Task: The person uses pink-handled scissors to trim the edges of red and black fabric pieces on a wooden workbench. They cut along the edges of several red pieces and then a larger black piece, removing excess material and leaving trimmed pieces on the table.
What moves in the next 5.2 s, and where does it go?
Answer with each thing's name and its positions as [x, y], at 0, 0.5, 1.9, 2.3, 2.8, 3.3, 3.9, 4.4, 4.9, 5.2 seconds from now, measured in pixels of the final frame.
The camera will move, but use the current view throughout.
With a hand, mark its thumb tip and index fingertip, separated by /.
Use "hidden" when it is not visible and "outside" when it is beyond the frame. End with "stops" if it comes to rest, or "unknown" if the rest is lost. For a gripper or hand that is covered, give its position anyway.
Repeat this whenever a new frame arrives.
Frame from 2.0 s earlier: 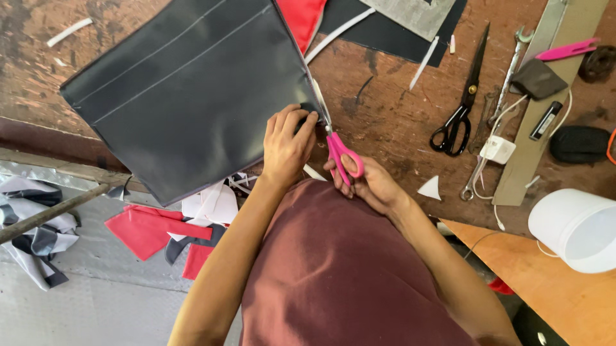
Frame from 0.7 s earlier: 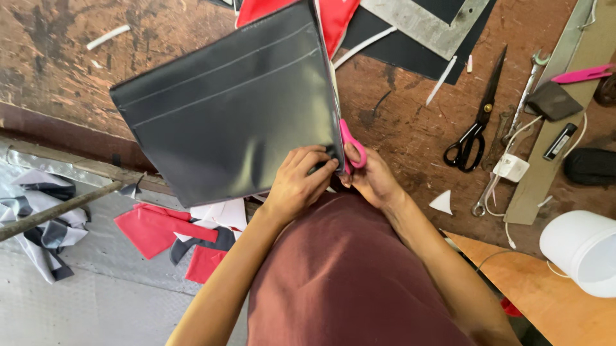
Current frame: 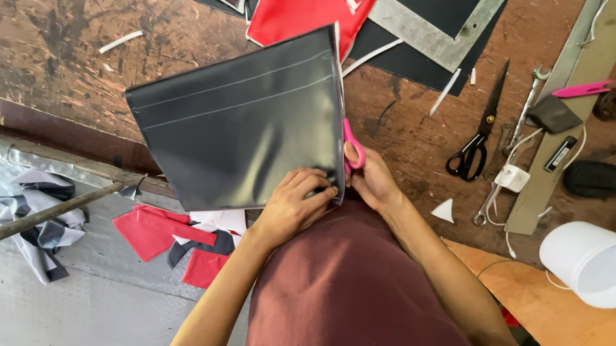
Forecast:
pink-handled scissors: [348, 133] [348, 108] [420, 74] [429, 69] [442, 53] [436, 79] stops
black stitched fabric panel: [243, 123] [239, 125] [252, 129] [253, 126] [208, 112] [205, 122] [198, 127] [260, 88] [229, 89] [229, 89]
left hand: [328, 207]/[336, 192] [322, 213]/[329, 201] [172, 124]/[137, 109] [137, 97]/[142, 99] [73, 107]/[64, 74] [71, 129]/[60, 94] [5, 138]/outside outside [347, 126]/[344, 93] [349, 124]/[347, 92]
right hand: [351, 141]/[342, 156] [353, 120]/[341, 135] [427, 103]/[439, 87] [433, 96]/[453, 78] [438, 77]/[466, 62] [398, 92]/[403, 80] [385, 73]/[377, 56] [358, 116]/[360, 111] [351, 131]/[351, 129] [353, 132]/[352, 129]

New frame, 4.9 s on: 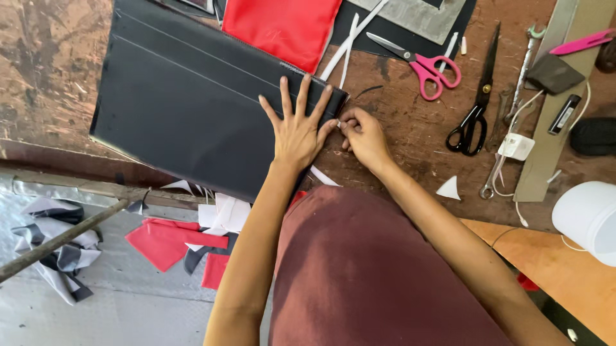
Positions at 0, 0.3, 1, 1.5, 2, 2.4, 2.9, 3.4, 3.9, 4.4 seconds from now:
black stitched fabric panel: [207, 101] [206, 102] [207, 99] [214, 103] [210, 105] [211, 105] [208, 106] [193, 90] [197, 96] [197, 96]
long curved white strip: [346, 43] [346, 43] [346, 43] [346, 43] [346, 43] [346, 43] [346, 43] [329, 54] [328, 121] [230, 217]
thin white strip: [348, 52] [348, 52] [348, 52] [348, 52] [348, 52] [348, 52] [348, 52] [348, 52] [348, 52] [366, 112]
short white strip: [340, 125] [342, 124] [355, 123] [341, 127] [332, 131] [331, 132] [326, 129] [330, 146] [330, 146] hidden
wide white strip: [323, 177] [323, 177] [323, 177] [323, 177] [323, 177] [323, 177] [323, 177] [323, 177] [266, 236] [227, 276]
left hand: [335, 122]/[328, 89] [337, 121]/[331, 88] [330, 130]/[323, 96] [328, 146]/[314, 110] [328, 143]/[312, 107] [329, 144]/[313, 107] [301, 155]/[297, 134] [260, 137]/[254, 123] [355, 207]/[357, 141] [203, 246]/[204, 240]
right hand: [341, 126]/[341, 124] [343, 127]/[342, 125] [343, 127]/[342, 126] [345, 127]/[345, 126] [344, 128]/[343, 126] [344, 127]/[343, 125] [363, 130]/[360, 122] [301, 137]/[301, 103] [351, 202]/[342, 196] [361, 130]/[373, 90]

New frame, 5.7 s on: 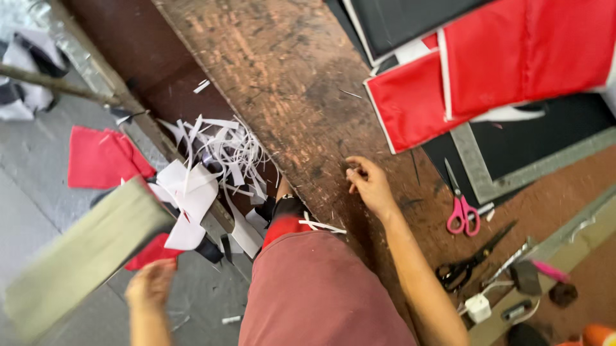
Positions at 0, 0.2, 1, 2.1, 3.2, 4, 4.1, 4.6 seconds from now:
pink-handled scissors: [459, 200] [459, 200] [459, 200] [459, 200] [459, 200] [469, 184] [470, 197] [391, 246]
black stitched fabric panel: [87, 258] [196, 204] stops
red fabric panel with center seam: [527, 53] [527, 53] outside [490, 144] [450, 137] [409, 144] [413, 145] [421, 145]
left hand: [134, 269]/[135, 263] [242, 199]/[241, 189] [352, 155]/[354, 146] [321, 165]/[317, 155] [356, 135]/[363, 96] [335, 216]/[346, 178] [342, 205]/[350, 174] [351, 204]/[359, 180]
right hand: [348, 172]/[346, 161] [391, 158]/[393, 150] [486, 66]/[490, 69] [442, 201]/[430, 197] [423, 193]/[451, 186] [460, 202]/[470, 198] [460, 219]/[463, 217] [386, 267]/[377, 265]

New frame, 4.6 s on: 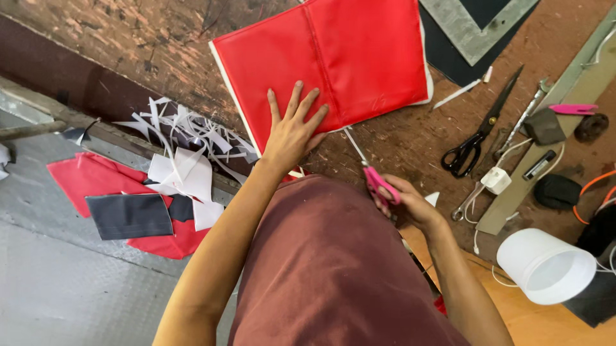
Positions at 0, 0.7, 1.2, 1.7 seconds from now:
pink-handled scissors: [371, 173] [355, 152] stops
left hand: [325, 135]/[325, 106] [324, 139]/[327, 111] [323, 134]/[327, 116] [325, 137]/[328, 121]
right hand: [381, 188]/[373, 187] [362, 171]/[356, 171] stops

